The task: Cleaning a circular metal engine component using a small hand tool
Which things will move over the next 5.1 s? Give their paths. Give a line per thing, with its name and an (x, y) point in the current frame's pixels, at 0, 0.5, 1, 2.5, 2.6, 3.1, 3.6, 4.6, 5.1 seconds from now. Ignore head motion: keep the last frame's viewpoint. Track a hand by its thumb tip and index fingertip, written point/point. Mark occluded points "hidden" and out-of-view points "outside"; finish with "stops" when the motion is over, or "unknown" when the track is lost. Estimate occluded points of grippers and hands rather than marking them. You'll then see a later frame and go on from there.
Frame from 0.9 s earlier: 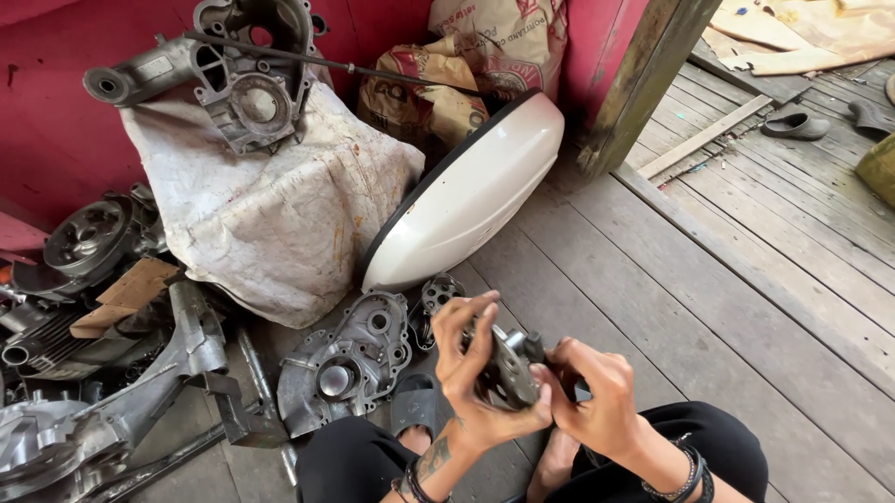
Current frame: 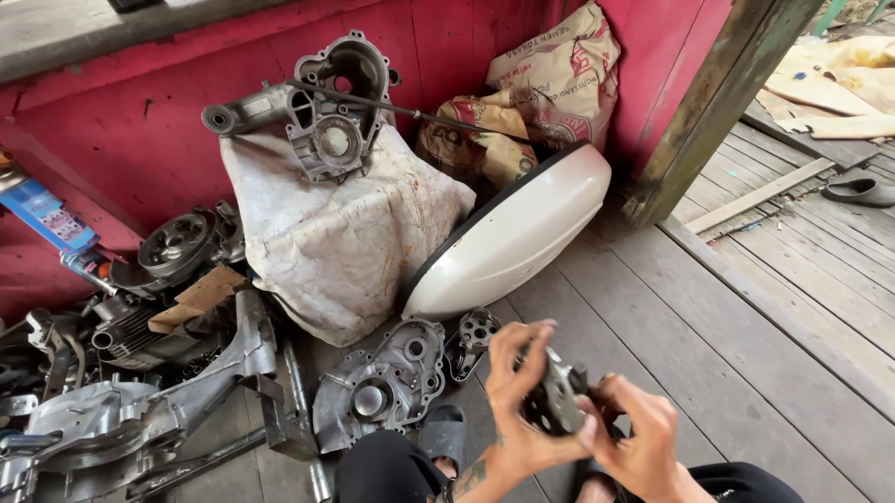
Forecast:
round metal clutch plate with holes and shaft: (554, 393) (540, 366) (529, 365) (590, 447) (599, 455) (575, 382) (532, 359) (544, 368) (528, 361)
small dark hand brush: (604, 405) (595, 409) (616, 374) (620, 385) (637, 369) (616, 362) (605, 408) (608, 385) (583, 404)
left hand: (596, 419)/(556, 326) (574, 391)/(529, 303) (491, 341)/(536, 304) outside/(638, 459) outside/(637, 461) (567, 422)/(599, 345) (503, 349)/(534, 294) (521, 365)/(563, 312) (518, 373)/(528, 305)
right hand: (587, 415)/(594, 405) (570, 397)/(579, 399) (599, 374)/(595, 362) (626, 380)/(608, 388) (646, 357)/(626, 378) (615, 376)/(613, 390) (574, 403)/(596, 411) (560, 413)/(585, 397) (553, 400)/(576, 404)

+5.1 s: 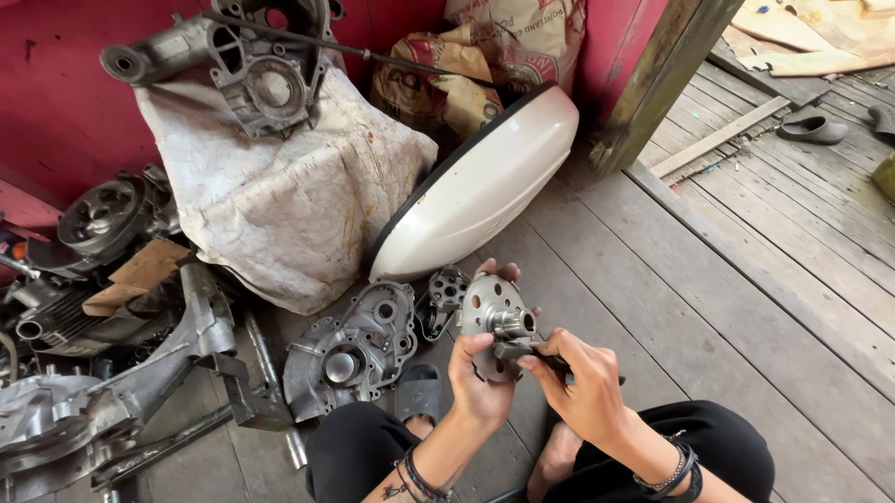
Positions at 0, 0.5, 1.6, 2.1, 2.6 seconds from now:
round metal clutch plate with holes and shaft: (496, 324) (498, 324) (498, 311) (511, 347) (517, 336)
small dark hand brush: (554, 362) (548, 346) (611, 296) (615, 321) (626, 309)
left hand: (485, 338)/(494, 265) (499, 345)/(495, 253) (457, 293)/(496, 244) (501, 298)/(493, 312) (489, 292)/(501, 308)
right hand: (524, 360)/(547, 362) (530, 358)/(545, 344) (569, 310)/(587, 306) (547, 365)/(563, 367) (565, 336)/(576, 338)

